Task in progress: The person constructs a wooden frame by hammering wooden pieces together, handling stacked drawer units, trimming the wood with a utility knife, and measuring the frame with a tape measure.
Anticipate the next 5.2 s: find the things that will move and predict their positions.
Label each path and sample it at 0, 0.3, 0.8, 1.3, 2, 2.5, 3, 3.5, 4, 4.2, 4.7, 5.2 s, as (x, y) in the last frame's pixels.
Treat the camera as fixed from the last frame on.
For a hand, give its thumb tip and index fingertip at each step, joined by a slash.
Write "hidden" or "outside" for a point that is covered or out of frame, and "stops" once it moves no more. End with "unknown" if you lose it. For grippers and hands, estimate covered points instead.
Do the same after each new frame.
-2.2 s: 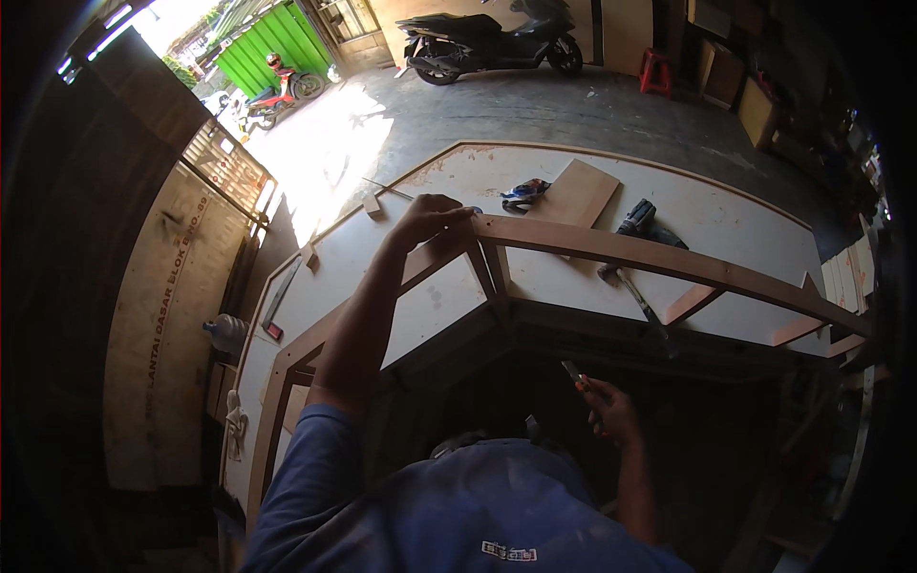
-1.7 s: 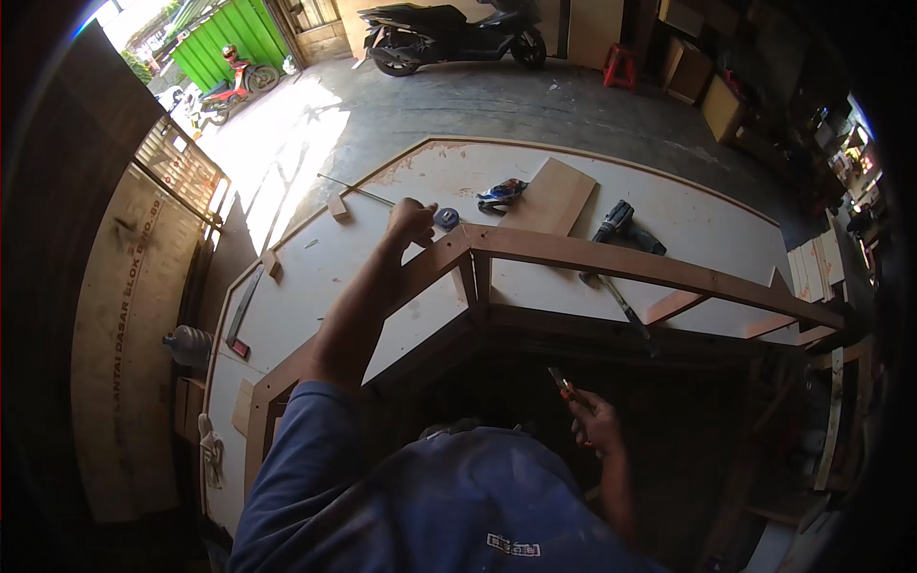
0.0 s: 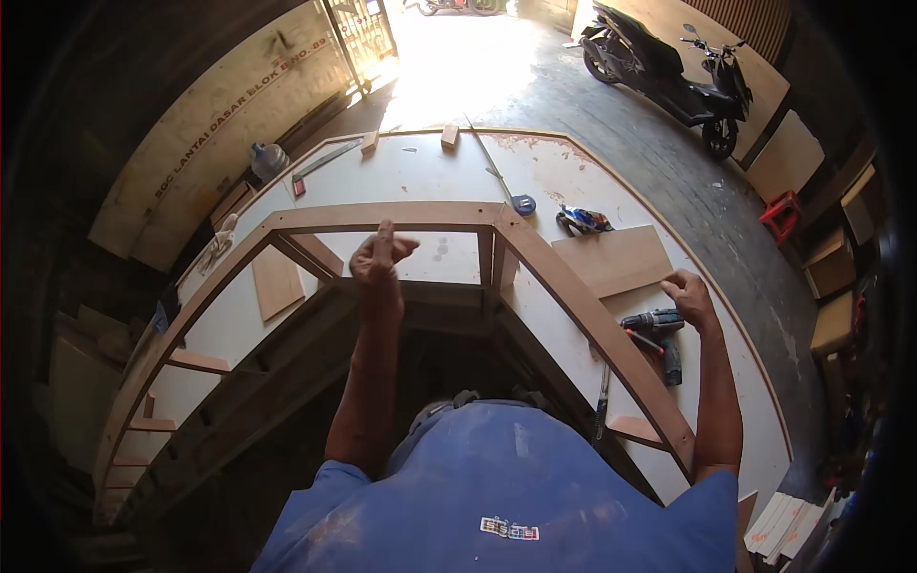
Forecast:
left hand: (395, 229)/(409, 241) (389, 356)/(372, 352) (398, 450)/(396, 463) (384, 380)/(389, 396) (229, 314)/(243, 328) (212, 258)/(213, 279) stops
right hand: (664, 292)/(665, 286) (530, 227)/(538, 218) (508, 195)/(516, 209) (531, 203)/(537, 212) (546, 284)/(556, 246) (535, 280)/(574, 264) (537, 281)/(583, 268) (539, 279)/(583, 265) (538, 280)/(583, 267) (539, 280)/(584, 266) (508, 304)/(534, 295) (575, 393)/(573, 397)

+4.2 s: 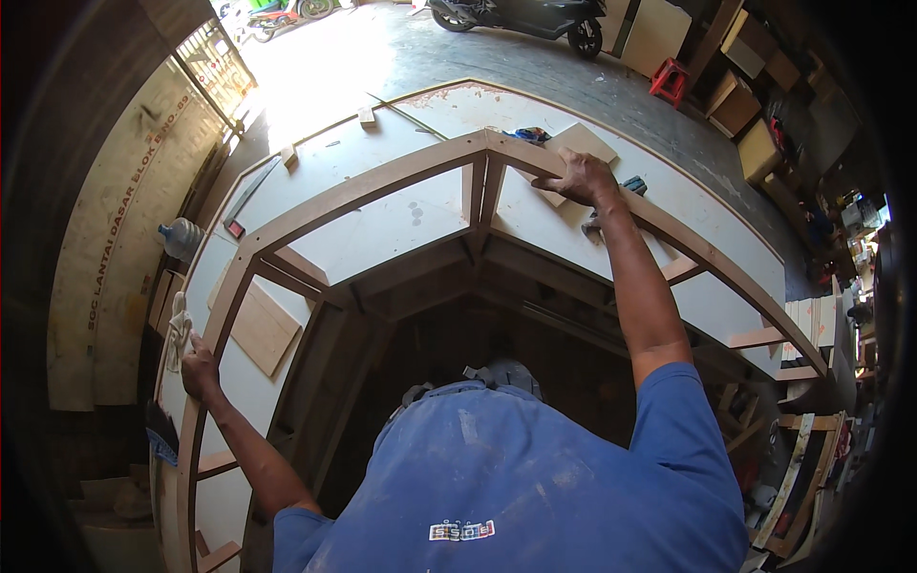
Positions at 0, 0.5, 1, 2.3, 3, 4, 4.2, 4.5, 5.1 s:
blue tape measure with yellow blade: (431, 130) (431, 130) (431, 130) (464, 146) (554, 213) (401, 448) (328, 461) (267, 429) (254, 323)
left hand: (191, 332)/(201, 354) (187, 341)/(193, 357) (355, 320)/(356, 343) (448, 440)/(443, 451) (462, 342)/(457, 348) (411, 412)/(410, 426) (338, 430)/(337, 449) (276, 406)/(273, 432) (257, 317)/(257, 345)
right hand: (536, 186)/(562, 162) (530, 210)/(548, 192) (598, 277)/(597, 283) (457, 171)/(460, 146) (542, 196)/(542, 196) (490, 398)/(491, 382) (498, 307)/(483, 292) (469, 209)/(454, 206) (454, 172)/(446, 173)

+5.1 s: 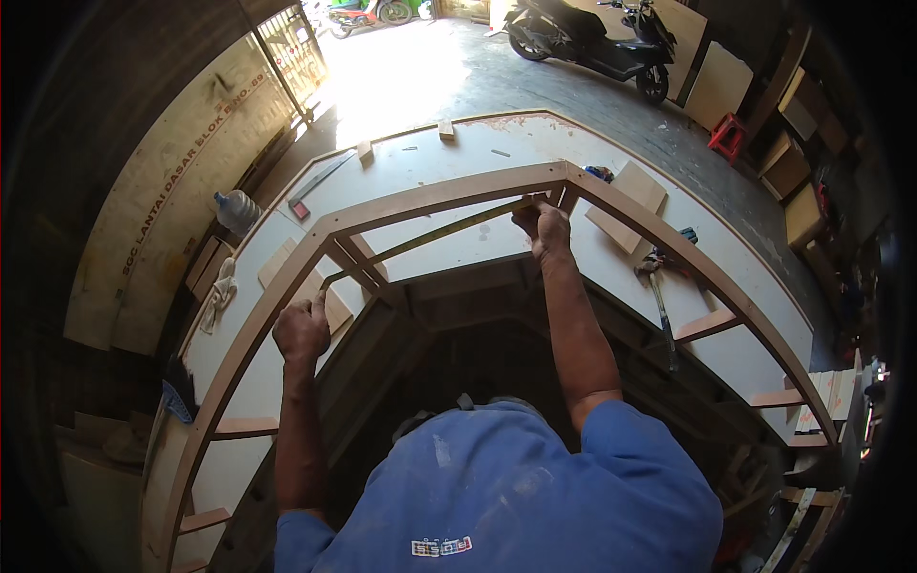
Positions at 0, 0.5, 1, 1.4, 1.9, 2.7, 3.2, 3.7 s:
blue tape measure with yellow blade: (317, 298) (332, 274) (331, 266) (332, 261) (334, 261) (332, 263) (338, 299) (360, 315)
left hand: (321, 293)/(312, 320) (331, 274)/(323, 292) (336, 267)/(326, 282) (337, 266)/(327, 280) (337, 266)/(327, 278) (335, 266)/(328, 279) (346, 289)/(332, 308) (360, 312)/(350, 325)
right hand: (533, 196)/(524, 195) (551, 189)/(543, 187) (554, 188)/(546, 185) (553, 188)/(546, 184) (557, 187)/(549, 183) (555, 189)/(549, 185) (545, 212)/(541, 213) (528, 253)/(529, 256)

